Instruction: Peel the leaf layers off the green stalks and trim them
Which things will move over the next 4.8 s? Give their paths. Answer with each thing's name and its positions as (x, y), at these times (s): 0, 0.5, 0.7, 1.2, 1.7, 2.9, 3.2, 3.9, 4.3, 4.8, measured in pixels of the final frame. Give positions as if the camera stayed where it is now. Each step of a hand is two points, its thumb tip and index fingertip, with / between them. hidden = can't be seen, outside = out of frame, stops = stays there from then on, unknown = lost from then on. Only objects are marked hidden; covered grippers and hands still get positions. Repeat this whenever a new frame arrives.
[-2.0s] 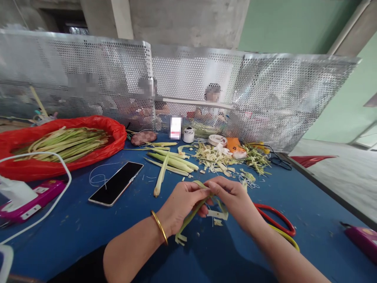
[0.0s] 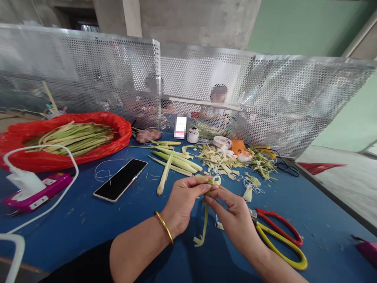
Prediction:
green stalk with loose leaf strips: (209, 189) (216, 198) (219, 199) (211, 193) (220, 220) (199, 179) (206, 186) (209, 183) (210, 185) (210, 186)
left hand: (214, 186)/(215, 181) (227, 197)/(219, 208) (227, 200)/(221, 211) (217, 184)/(218, 190) (229, 204)/(223, 214) (203, 168)/(210, 171) (212, 177)/(215, 178) (208, 174)/(215, 175) (209, 176)/(216, 177) (211, 176)/(217, 180)
right hand: (207, 196)/(208, 208) (215, 185)/(212, 197) (215, 188)/(217, 197) (226, 178)/(222, 182) (216, 185)/(213, 209) (204, 213)/(190, 204) (201, 208)/(195, 208) (221, 185)/(216, 183) (218, 181)/(215, 191) (213, 185)/(212, 194)

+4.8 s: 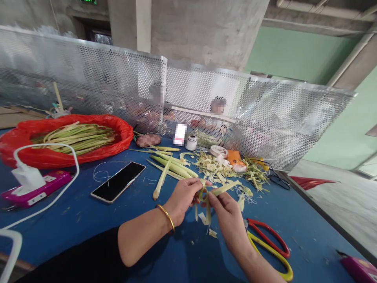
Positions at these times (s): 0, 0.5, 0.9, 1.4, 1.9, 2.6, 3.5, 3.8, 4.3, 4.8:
green stalk with loose leaf strips: (205, 193) (207, 191) (207, 191) (208, 191) (209, 191) (203, 187) (213, 195) stops
left hand: (206, 183)/(211, 187) (205, 180)/(209, 188) (208, 182)/(209, 190) (207, 185)/(210, 191) (206, 185)/(214, 189) (198, 178)/(205, 182) (213, 191)/(215, 193) (213, 191)/(211, 191) (214, 189)/(212, 193) (217, 191)/(213, 195)
right hand: (207, 191)/(206, 200) (219, 186)/(214, 192) (219, 188)/(215, 188) (218, 187)/(216, 188) (208, 191)/(211, 199) (212, 199)/(207, 189) (212, 189)/(215, 196) stops

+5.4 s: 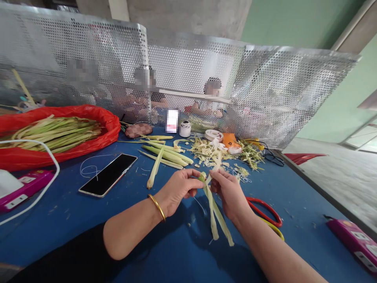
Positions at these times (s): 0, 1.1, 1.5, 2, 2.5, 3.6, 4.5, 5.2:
green stalk with loose leaf strips: (206, 182) (198, 171) (200, 171) (202, 175) (199, 175) (193, 176) stops
left hand: (205, 185)/(202, 179) (204, 175)/(197, 169) (200, 168)/(199, 170) (199, 173)/(199, 175) (200, 170)/(200, 174) (196, 164)/(199, 169) (194, 160)/(196, 171) (195, 162)/(194, 173)
right hand: (208, 170)/(214, 182) (207, 175)/(205, 180) (212, 171)/(208, 172) (203, 178)/(204, 180) (201, 178)/(202, 175) (200, 182)/(201, 188) (199, 186)/(197, 191) (204, 178)/(204, 183)

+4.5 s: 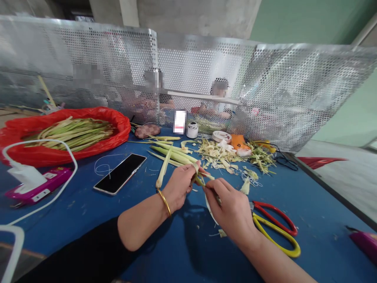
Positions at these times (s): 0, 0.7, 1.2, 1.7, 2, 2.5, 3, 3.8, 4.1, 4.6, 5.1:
green stalk with loose leaf strips: (199, 176) (200, 177) (199, 177) (200, 178) (202, 179) (211, 183) (207, 181) (210, 186) stops
left hand: (204, 161)/(205, 172) (204, 163)/(203, 175) (200, 166)/(204, 172) (201, 171)/(206, 172) (202, 173)/(205, 176) (217, 175)/(215, 188) (211, 176)/(210, 184) (214, 182)/(212, 190) (214, 183)/(211, 190) (212, 182)/(212, 187) (215, 183)/(212, 189)
right hand: (209, 188)/(207, 192) (214, 180)/(214, 184) (206, 186)/(207, 187) (202, 194)/(197, 193) (207, 190)/(199, 189) (218, 175)/(218, 180) (213, 175)/(215, 185) (233, 165)/(230, 167) (230, 164)/(226, 171) (224, 169)/(227, 180) (218, 175)/(221, 185)

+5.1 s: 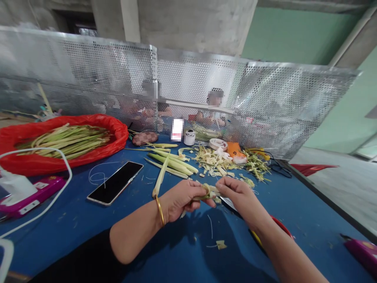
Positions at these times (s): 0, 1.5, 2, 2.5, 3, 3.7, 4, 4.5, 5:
green stalk with loose leaf strips: (209, 193) (208, 197) (220, 217) (225, 216) (219, 213) (210, 192) (211, 191) (208, 187) (204, 184)
left hand: (213, 192)/(209, 198) (216, 202)/(217, 207) (217, 223)/(222, 234) (222, 227)/(232, 235) (228, 205)/(231, 224) (210, 179)/(205, 203) (211, 184)/(203, 207) (203, 177)/(204, 197) (202, 171)/(200, 191)
right hand: (215, 184)/(218, 194) (212, 189)/(213, 197) (208, 190)/(210, 197) (217, 180)/(217, 185) (219, 181)/(214, 179) (217, 179)/(215, 191) (217, 182)/(215, 194) (222, 178)/(218, 191) (214, 179)/(211, 188)

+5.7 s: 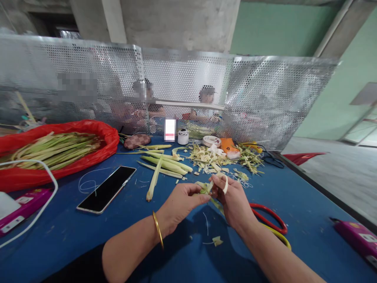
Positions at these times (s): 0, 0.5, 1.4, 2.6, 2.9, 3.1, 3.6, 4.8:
green stalk with loose leaf strips: (208, 189) (205, 190) (210, 202) (199, 182) (197, 183) (195, 184) (194, 181) (204, 189)
left hand: (213, 197)/(212, 200) (212, 190)/(212, 196) (216, 208)/(214, 214) (211, 187)/(210, 184) (205, 184)/(207, 186) (201, 180)/(203, 184) (202, 182)/(200, 180) (210, 195)/(209, 200)
right hand: (212, 176)/(211, 183) (215, 176)/(210, 168) (204, 183)/(209, 196) (190, 193)/(189, 199) (190, 195)/(191, 202) (188, 199)/(191, 210) (207, 182)/(206, 188) (205, 181)/(204, 188)

